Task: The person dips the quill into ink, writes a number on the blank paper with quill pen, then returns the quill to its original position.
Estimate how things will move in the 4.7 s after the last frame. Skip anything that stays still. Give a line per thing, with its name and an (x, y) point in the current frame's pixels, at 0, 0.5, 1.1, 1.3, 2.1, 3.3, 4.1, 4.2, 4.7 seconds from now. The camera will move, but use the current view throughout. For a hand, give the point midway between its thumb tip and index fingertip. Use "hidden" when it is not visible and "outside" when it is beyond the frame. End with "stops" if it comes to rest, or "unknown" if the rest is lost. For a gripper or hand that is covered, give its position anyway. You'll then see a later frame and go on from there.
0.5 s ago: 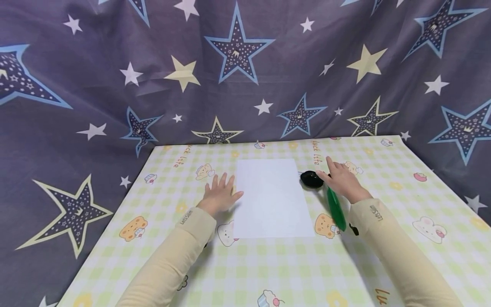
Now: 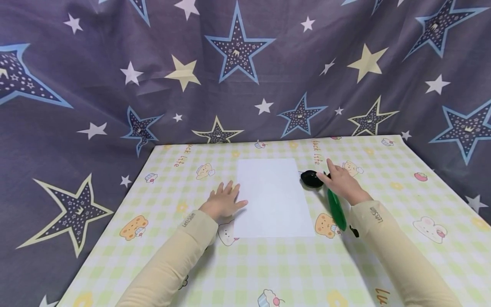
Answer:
green feather quill pen: (335, 202) (335, 202) (335, 202) (335, 202) (334, 202) (331, 199) (328, 191) (328, 191) (315, 176)
right hand: (316, 166) (316, 169) (318, 176) (320, 180) (320, 190) (319, 179) stops

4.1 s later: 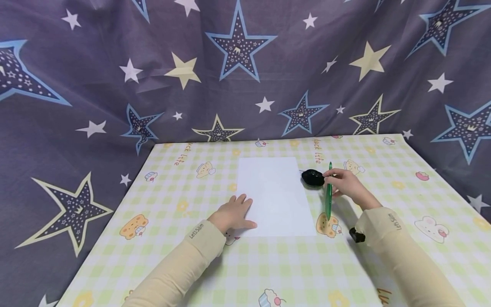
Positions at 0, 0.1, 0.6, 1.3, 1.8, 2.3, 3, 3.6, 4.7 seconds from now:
green feather quill pen: (329, 191) (329, 190) (317, 176) (322, 167) (323, 161) (328, 160) (331, 164) (343, 162) (342, 161)
right hand: (317, 176) (317, 176) (319, 177) (318, 177) (316, 175) (315, 174) (316, 170) (322, 167) (322, 170)

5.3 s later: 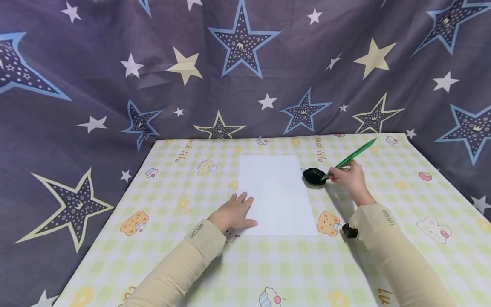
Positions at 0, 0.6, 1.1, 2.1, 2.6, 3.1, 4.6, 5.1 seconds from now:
green feather quill pen: (348, 159) (346, 154) (338, 147) (314, 141) (305, 143) (299, 145) (291, 151) (291, 151)
right hand: (327, 166) (325, 160) (316, 153) (296, 149) (287, 151) (282, 152) (277, 157) (277, 158)

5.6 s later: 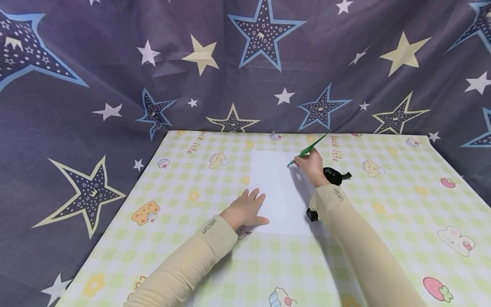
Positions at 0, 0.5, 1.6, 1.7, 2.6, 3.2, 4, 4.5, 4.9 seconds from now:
right hand: (292, 156) (291, 157) (289, 159) (288, 159) (287, 160) (286, 162) stops

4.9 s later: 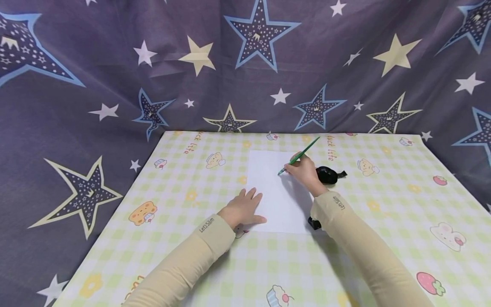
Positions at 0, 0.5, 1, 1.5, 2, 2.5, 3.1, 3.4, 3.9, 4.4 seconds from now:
right hand: (282, 164) (281, 165) (281, 166) (281, 167) (281, 168) (281, 169) (281, 171) stops

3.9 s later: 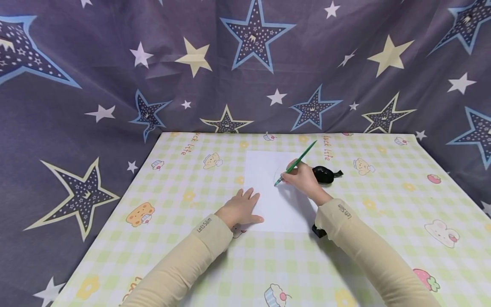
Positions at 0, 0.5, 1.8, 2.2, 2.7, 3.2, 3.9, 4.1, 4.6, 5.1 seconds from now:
green feather quill pen: (295, 163) (296, 165) (296, 168) (297, 170) (298, 171) (298, 172) (299, 174) (300, 175) stops
right hand: (278, 173) (278, 174) (278, 178) (279, 179) (280, 181) (280, 182) (282, 185) (283, 186) stops

